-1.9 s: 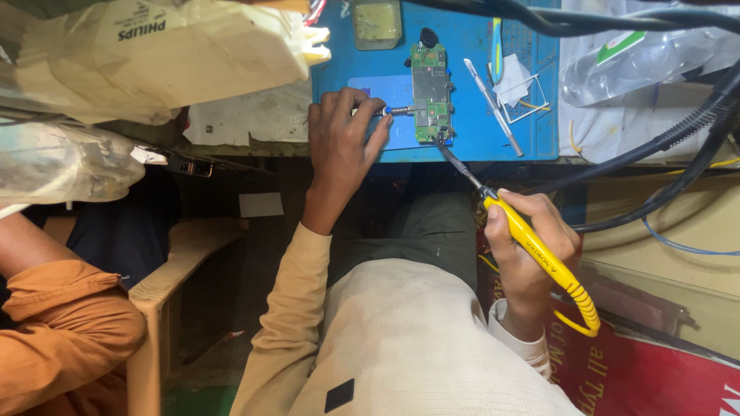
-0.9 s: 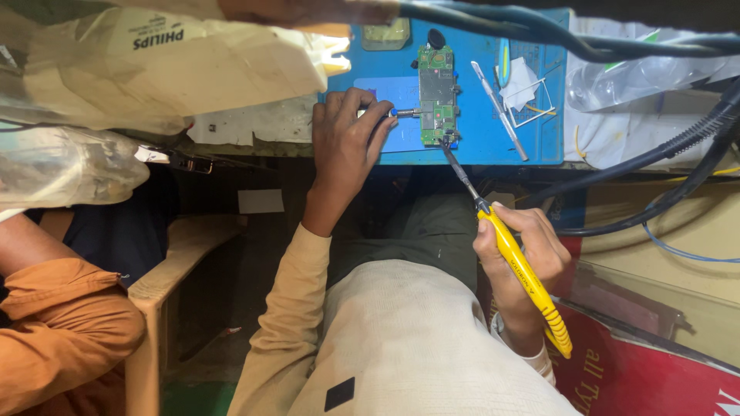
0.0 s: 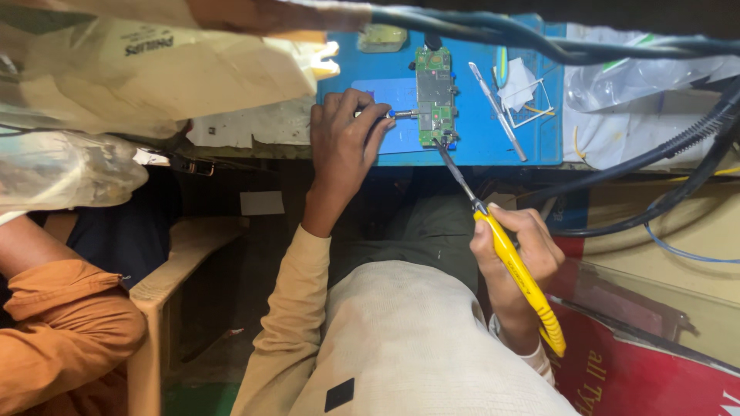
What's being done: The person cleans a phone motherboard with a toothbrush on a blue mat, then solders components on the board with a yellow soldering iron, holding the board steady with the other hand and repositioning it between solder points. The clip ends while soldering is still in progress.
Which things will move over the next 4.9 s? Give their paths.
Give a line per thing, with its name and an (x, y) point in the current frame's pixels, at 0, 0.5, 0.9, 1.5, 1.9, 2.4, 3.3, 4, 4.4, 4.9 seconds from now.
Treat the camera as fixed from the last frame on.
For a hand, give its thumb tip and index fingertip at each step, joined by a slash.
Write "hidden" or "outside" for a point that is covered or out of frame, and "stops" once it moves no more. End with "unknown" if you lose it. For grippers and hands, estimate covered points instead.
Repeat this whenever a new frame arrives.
yellow soldering iron: (504, 246) (490, 240) (509, 248) (538, 250) (586, 268) (520, 249) (519, 236) (516, 234) (547, 247) (533, 225)
right hand: (479, 223)/(495, 209) (466, 216)/(483, 204) (482, 224)/(496, 209) (511, 230)/(525, 210) (552, 247)/(562, 230) (489, 218)/(503, 208) (485, 201)/(497, 194) (478, 198)/(489, 192) (506, 209)/(518, 201) (493, 192)/(504, 186)

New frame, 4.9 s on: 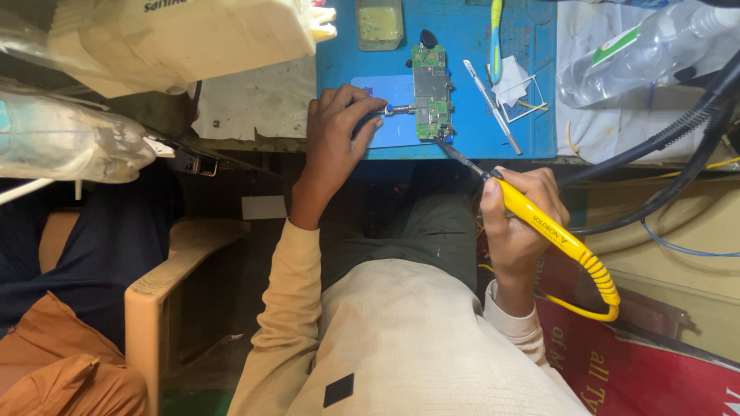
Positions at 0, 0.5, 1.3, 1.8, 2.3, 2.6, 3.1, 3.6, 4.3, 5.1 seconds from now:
yellow soldering iron: (527, 213) (511, 215) (533, 207) (616, 228) (614, 234) (541, 229) (521, 215) (524, 215) (528, 213) (533, 210)
left hand: (381, 126)/(382, 105) (389, 145)/(383, 105) (373, 112)/(363, 92) (391, 162)/(365, 103) (391, 154)/(371, 94) (399, 139)/(383, 92) (397, 119)/(392, 105) (396, 116)/(390, 104) unknown
right hand: (489, 181)/(499, 176) (472, 187)/(483, 181) (496, 178)/(506, 170) (599, 212)/(618, 197) (597, 216)/(613, 200) (518, 206)/(531, 195) (494, 188)/(506, 179) (498, 187)/(509, 178) (495, 183)/(507, 177) (502, 181)/(511, 174)

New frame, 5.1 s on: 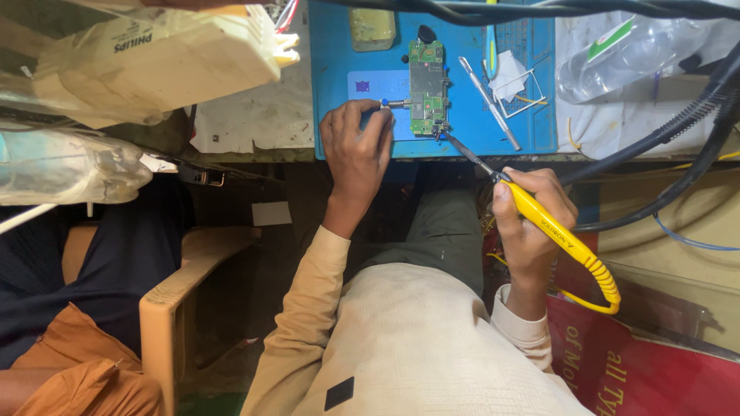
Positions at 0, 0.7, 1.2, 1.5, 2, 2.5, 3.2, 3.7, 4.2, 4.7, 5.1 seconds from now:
yellow soldering iron: (532, 210) (533, 213) (531, 212) (527, 215) (532, 211) (536, 210) (560, 219) (548, 218) (535, 217) stops
left hand: (390, 123)/(386, 114) (390, 122)/(385, 114) (390, 122)/(386, 113) (390, 123)/(385, 113) (389, 123)/(385, 113) (390, 123)/(386, 113) (438, 150)/(439, 143) stops
right hand: (499, 183)/(509, 175) (499, 186)/(509, 176) (497, 186)/(508, 176) (493, 187)/(504, 177) (494, 180)/(505, 173) (505, 183)/(518, 173) (531, 197)/(548, 190) (517, 196)/(536, 185) (502, 196)/(520, 184) (499, 192)/(515, 181) (501, 189)/(516, 179)

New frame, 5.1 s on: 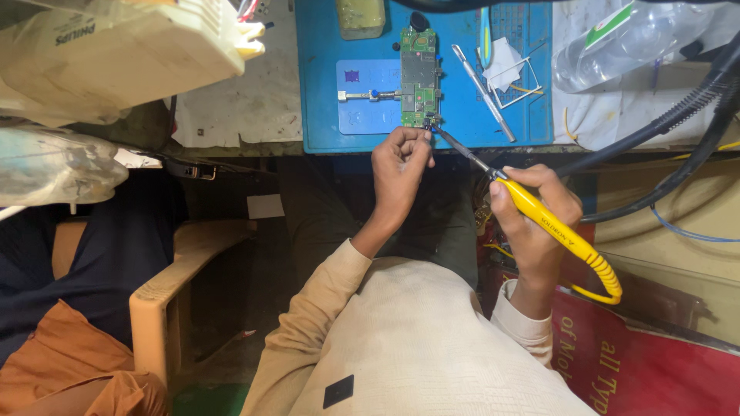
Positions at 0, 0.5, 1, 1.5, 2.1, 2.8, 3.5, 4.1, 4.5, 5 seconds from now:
yellow soldering iron: (528, 206) (524, 208) (523, 209) (525, 208) (534, 206) (511, 179) (518, 183) (497, 138) (487, 149) (480, 120)
left hand: (427, 137)/(430, 140) (426, 136)/(429, 140) (426, 137)/(429, 140) (427, 136)/(431, 140) (376, 111)/(369, 90) (378, 109)/(373, 97) (383, 117)/(379, 102) stops
right hand: (495, 182)/(509, 172) (485, 183)/(500, 173) (484, 185)/(499, 175) (487, 183)/(502, 173) (503, 177)/(515, 171) (481, 152)/(493, 142) (487, 153)/(499, 143) (466, 115)/(479, 101) (458, 129)/(472, 113) (444, 96)/(456, 87)

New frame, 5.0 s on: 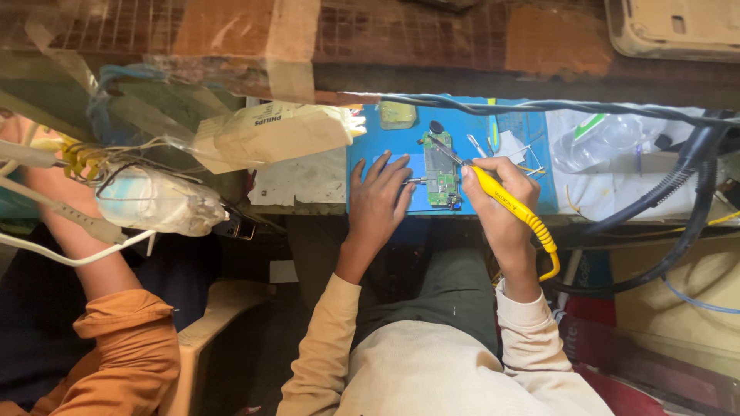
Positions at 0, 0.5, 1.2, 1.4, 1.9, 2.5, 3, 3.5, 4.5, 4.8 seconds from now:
yellow soldering iron: (495, 191) (494, 188) (497, 170) (517, 192) (512, 192) (504, 189) (496, 176) (525, 199) (524, 168) (533, 134)
right hand: (464, 171)/(473, 165) (462, 169)/(472, 164) (466, 154)/(475, 157) (483, 170)/(491, 171) (477, 173)/(486, 169) (470, 175)/(478, 169) (466, 167)/(475, 160) (492, 186)/(500, 176) (487, 170)/(489, 159) (510, 154)/(509, 132)

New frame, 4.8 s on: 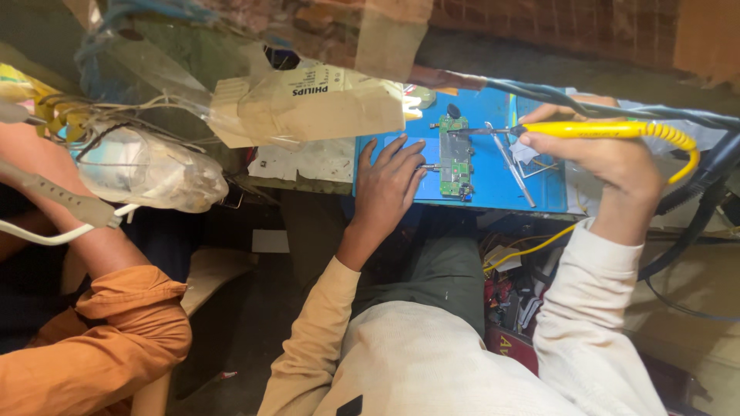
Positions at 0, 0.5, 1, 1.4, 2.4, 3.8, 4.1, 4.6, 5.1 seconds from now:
yellow soldering iron: (562, 129) (564, 123) (574, 137) (569, 137) (563, 116) (555, 143) (552, 150) (550, 165) (540, 194)
left hand: (423, 171)/(420, 163) (422, 171)/(420, 163) (422, 171)/(419, 163) (422, 171)/(419, 163) (458, 86)/(469, 71) (455, 102)/(449, 99) stops
right hand: (534, 148)/(536, 124) (536, 142)/(534, 121) (543, 145)/(543, 125) (536, 147)/(533, 132) (525, 132)/(521, 120) (517, 152)/(516, 140) (514, 156)/(514, 144) (512, 164)/(516, 151) (507, 180)/(514, 171)

